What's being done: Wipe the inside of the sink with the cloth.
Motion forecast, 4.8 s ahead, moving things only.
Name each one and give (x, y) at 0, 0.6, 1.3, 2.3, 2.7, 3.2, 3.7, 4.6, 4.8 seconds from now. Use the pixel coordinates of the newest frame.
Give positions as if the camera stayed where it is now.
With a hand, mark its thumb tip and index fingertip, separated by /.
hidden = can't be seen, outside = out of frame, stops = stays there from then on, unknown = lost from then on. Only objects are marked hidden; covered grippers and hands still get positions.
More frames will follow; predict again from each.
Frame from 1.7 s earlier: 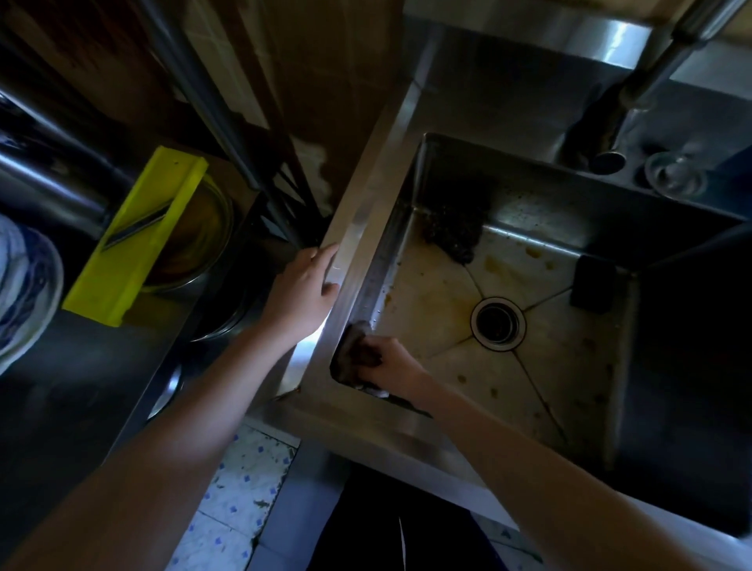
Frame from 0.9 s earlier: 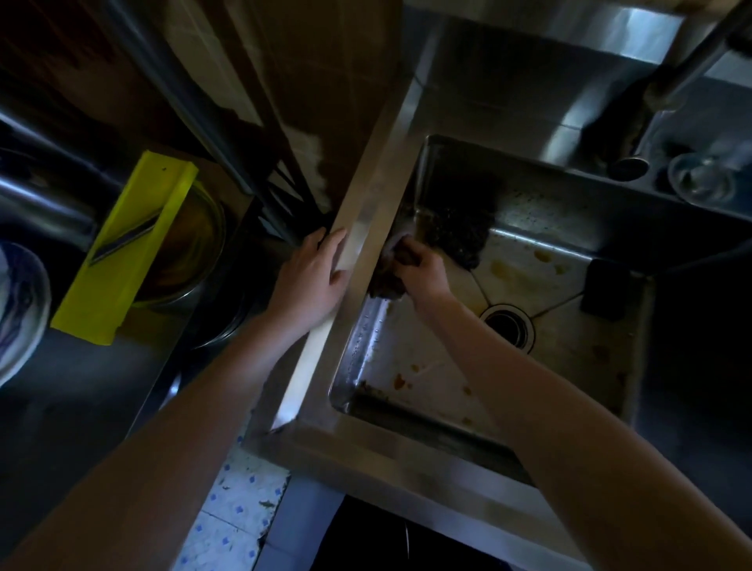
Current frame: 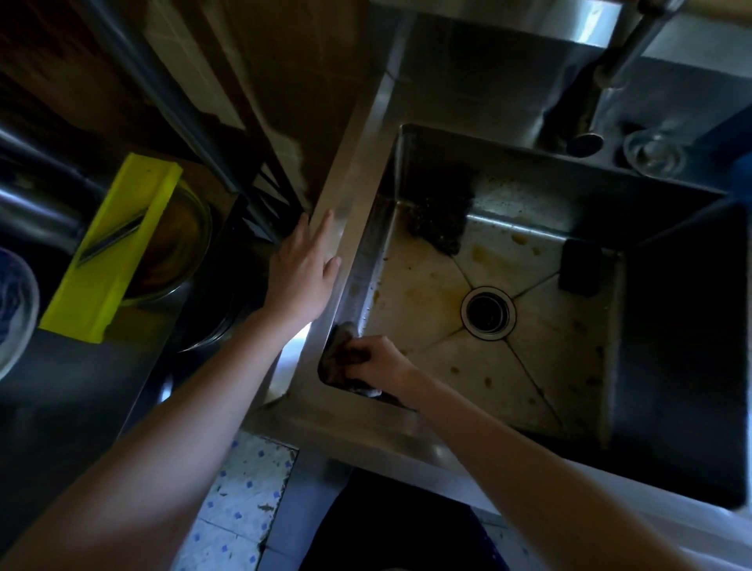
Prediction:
dark gray-brown cloth: (342, 357) (349, 340) (363, 305) (369, 275) (360, 320) (357, 298) (388, 194) (370, 254) (383, 221)
left hand: (338, 254)/(326, 208) (343, 246)/(345, 205) (349, 241)/(348, 202) (342, 233)/(350, 207) (347, 218)/(358, 195) (356, 199)/(366, 174) (344, 199)/(366, 171) (354, 180)/(369, 165) (361, 172)/(375, 150)
right hand: (346, 366)/(341, 357) (361, 348)/(351, 349) (369, 311)/(359, 299) (375, 285)/(367, 259) (364, 328)/(353, 316) (370, 310)/(355, 300) (394, 202)/(390, 178) (373, 267)/(361, 251) (384, 238)/(372, 217)

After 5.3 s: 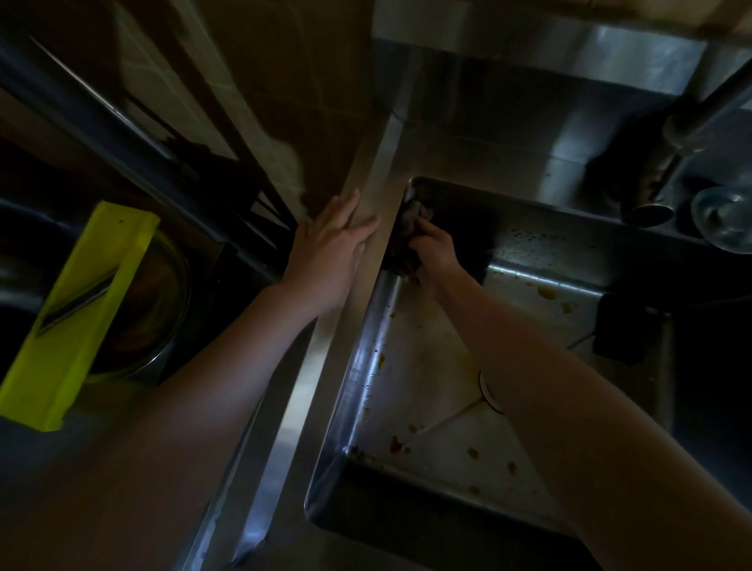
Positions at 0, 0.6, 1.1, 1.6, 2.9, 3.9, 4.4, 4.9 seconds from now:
dark gray-brown cloth: (407, 235) (384, 316) (390, 286) (420, 233) (509, 237) (725, 293) (641, 273) (606, 260)
left hand: (360, 237)/(378, 212) (360, 237)/(379, 211) (374, 236)/(387, 202) (382, 234)/(396, 200) (403, 240)/(414, 200) (427, 236)/(429, 189) (471, 234)/(480, 180) (510, 231)/(529, 171)
right hand: (408, 251)/(402, 224) (392, 338)/(379, 315) (394, 308)/(378, 281) (432, 238)/(432, 215) (501, 247)/(501, 248) (712, 300)/(721, 286) (630, 286)/(627, 283) (604, 277)/(603, 270)

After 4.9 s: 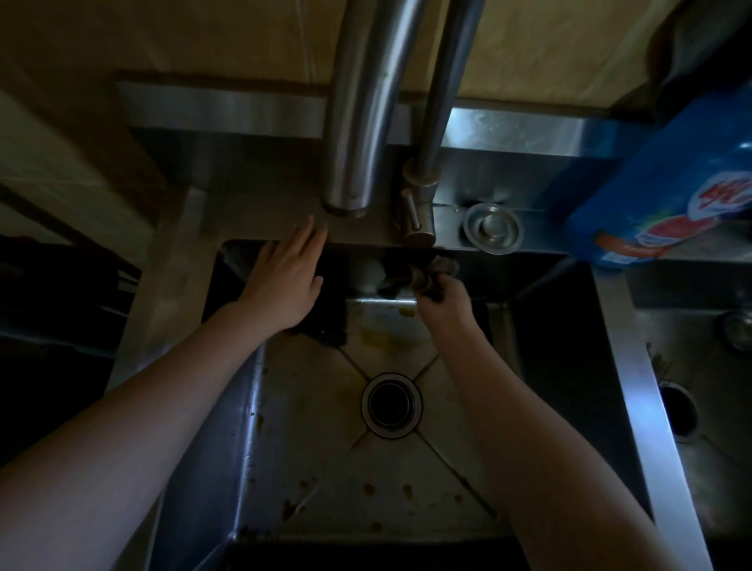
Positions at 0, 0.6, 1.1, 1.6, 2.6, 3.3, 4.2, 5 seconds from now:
dark gray-brown cloth: (421, 278) (509, 285) (391, 289) (363, 290) (397, 292) (406, 286) (486, 282) (516, 298)
left hand: (323, 273)/(323, 218) (337, 272)/(342, 225) (298, 277)/(302, 226) (290, 286)/(292, 236) (273, 285)/(276, 235) (294, 289)/(299, 238) (381, 285)/(390, 238) (388, 291)/(395, 246)
right hand: (422, 294)/(422, 287) (500, 295)/(501, 291) (394, 296)/(394, 284) (369, 293)/(368, 284) (397, 294)/(393, 293) (402, 298)/(401, 296) (487, 282)/(488, 272) (520, 297)/(511, 288)

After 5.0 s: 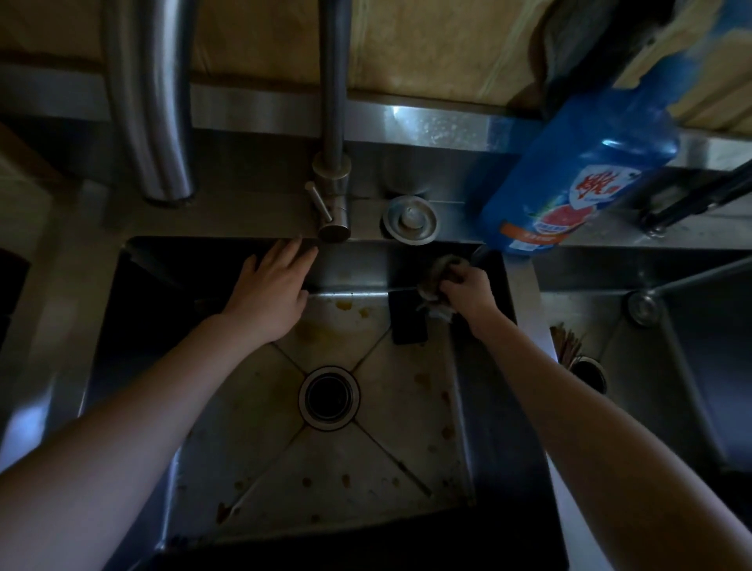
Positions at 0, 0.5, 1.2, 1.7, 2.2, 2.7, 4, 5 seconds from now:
dark gray-brown cloth: (439, 286) (462, 297) (493, 404) (485, 343) (484, 340) (496, 465) (480, 409) (492, 475)
left hand: (309, 284)/(315, 238) (312, 301)/(318, 256) (327, 355)/(336, 307) (360, 401)/(371, 359) (348, 408)/(356, 367) (341, 431)/(349, 389) (320, 423)/(328, 384) (323, 451)/(331, 407)
right hand: (442, 285)/(436, 277) (466, 331)/(454, 310) (492, 444)/(479, 422) (487, 386)/(478, 357) (485, 377)/(476, 346) (499, 492)/(485, 475) (485, 438)/(461, 406) (509, 510)/(487, 491)

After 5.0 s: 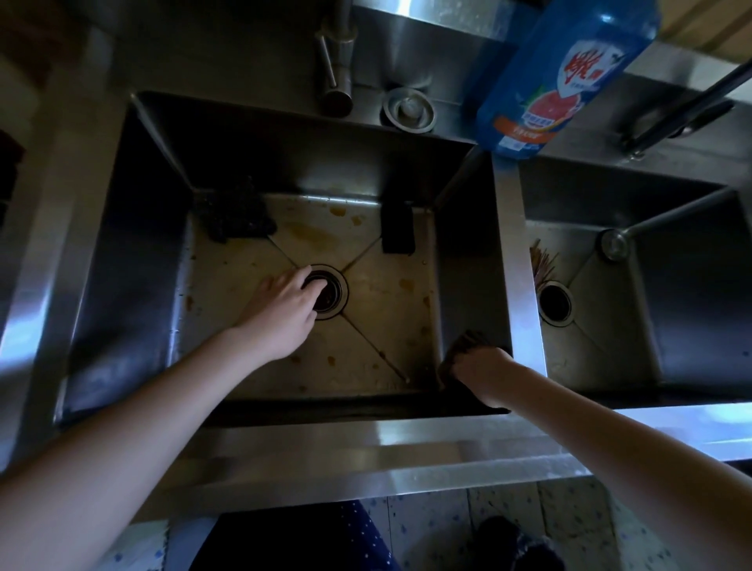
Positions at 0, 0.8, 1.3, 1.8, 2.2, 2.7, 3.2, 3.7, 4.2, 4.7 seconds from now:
dark gray-brown cloth: (462, 353) (461, 322) (462, 338) (465, 344) (464, 347) (461, 294) (461, 280) (460, 345) (469, 300) (464, 347)
left hand: (316, 306)/(324, 273) (338, 319)/(346, 287) (369, 396)/(362, 356) (374, 418)/(366, 378) (377, 417)/(370, 375) (421, 398)/(394, 355) (417, 390)/(392, 356) (408, 416)/(381, 398) (383, 436)/(359, 413) (371, 440)/(347, 420)
right hand: (473, 378)/(456, 367) (463, 344)/(444, 323) (469, 358)/(452, 340) (468, 367)/(452, 350) (469, 368)/(453, 346) (471, 316)/(450, 293) (469, 297)/(453, 287) (463, 354)/(462, 352) (469, 305)/(460, 302) (464, 348)/(455, 340)

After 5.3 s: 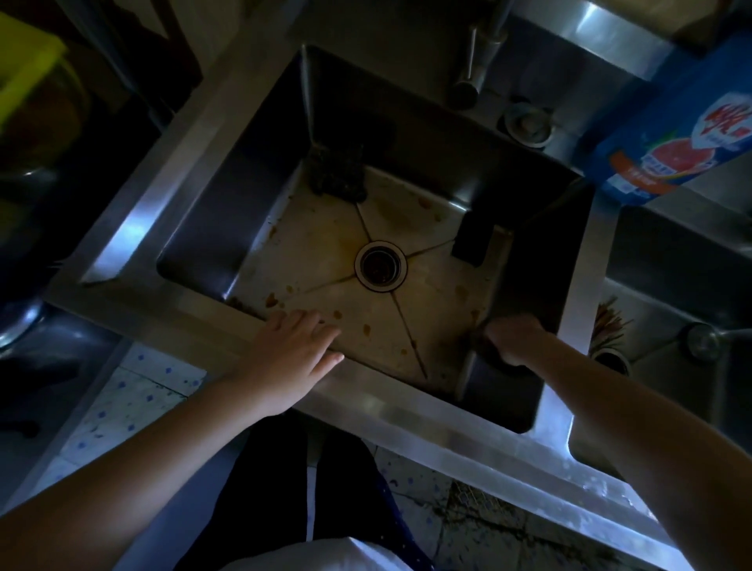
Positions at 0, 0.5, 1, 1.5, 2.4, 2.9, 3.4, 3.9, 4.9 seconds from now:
dark gray-brown cloth: (490, 341) (490, 342) (468, 388) (371, 354) (372, 355) (266, 305) (249, 297) (375, 354) (337, 339)
left hand: (344, 351)/(341, 324) (324, 344)/(317, 328) (313, 328)/(314, 311) (264, 302)/(270, 286) (213, 244)/(221, 211) (180, 242)/(187, 207) (185, 239)/(193, 204) (177, 232)/(193, 197) (183, 228)/(199, 194)
right hand: (488, 341)/(489, 336) (491, 352)/(487, 341) (463, 389)/(449, 388) (377, 355)/(356, 353) (379, 358)/(374, 369) (274, 314)/(260, 299) (258, 304)/(255, 293) (376, 358)/(366, 351) (348, 344)/(332, 344)

